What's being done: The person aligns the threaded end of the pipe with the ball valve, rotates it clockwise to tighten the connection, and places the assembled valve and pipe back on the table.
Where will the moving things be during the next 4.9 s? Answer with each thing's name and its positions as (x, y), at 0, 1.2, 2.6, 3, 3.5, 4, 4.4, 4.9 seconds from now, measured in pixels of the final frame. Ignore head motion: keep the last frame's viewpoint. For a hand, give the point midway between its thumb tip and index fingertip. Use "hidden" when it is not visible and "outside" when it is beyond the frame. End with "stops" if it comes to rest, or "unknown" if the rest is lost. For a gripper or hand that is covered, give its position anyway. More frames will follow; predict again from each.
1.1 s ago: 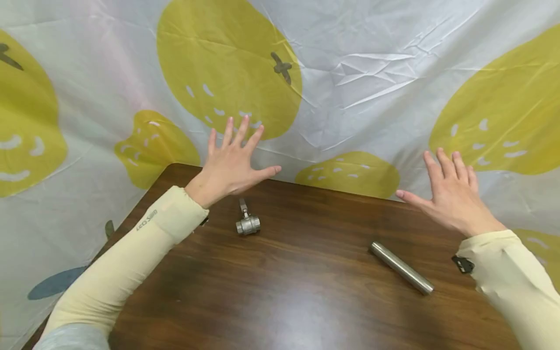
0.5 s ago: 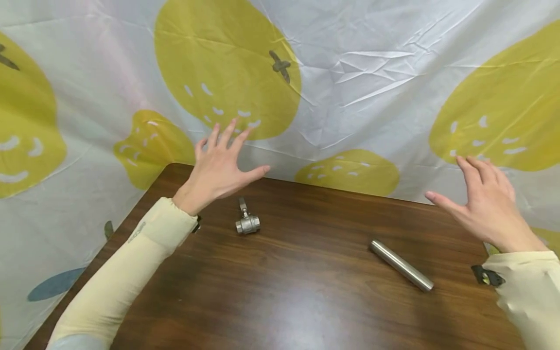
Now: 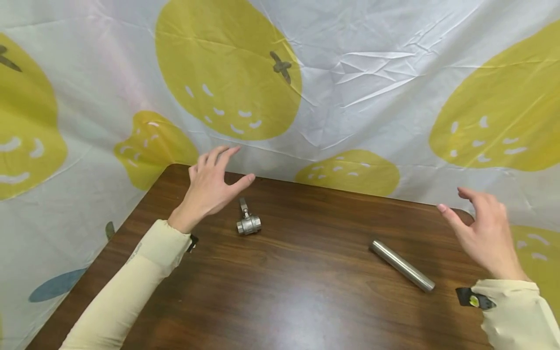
stainless steel pipe: (403, 265) (403, 265) (403, 265) (404, 265) (403, 264) (404, 261) (404, 258) (403, 254)
left hand: (253, 163) (250, 216) (253, 222) stops
right hand: (443, 196) (413, 255) (415, 276) (415, 277) (416, 274) (418, 268) (419, 263) (418, 258)

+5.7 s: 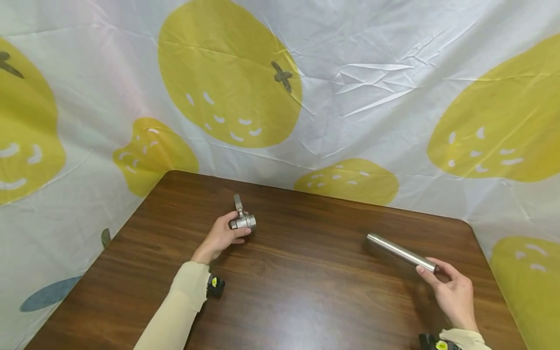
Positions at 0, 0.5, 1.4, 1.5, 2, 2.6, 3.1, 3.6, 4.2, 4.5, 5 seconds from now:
metal ball valve with lever handle: (243, 221) (242, 213) (248, 205) (249, 204) (254, 201) (266, 204) (271, 207) (276, 209) (279, 211) stops
stainless steel pipe: (403, 253) (404, 242) (400, 228) (400, 227) (396, 223) (385, 222) (373, 221) (356, 223) (347, 226) (341, 226) (336, 227)
left hand: (255, 221) (254, 212) (257, 204) (258, 203) (261, 200) (271, 204) (275, 206) (281, 209) (284, 211) stops
right hand: (416, 257) (419, 248) (417, 236) (416, 235) (413, 232) (405, 229) (394, 228) (379, 228) (370, 228) (365, 228) (359, 228)

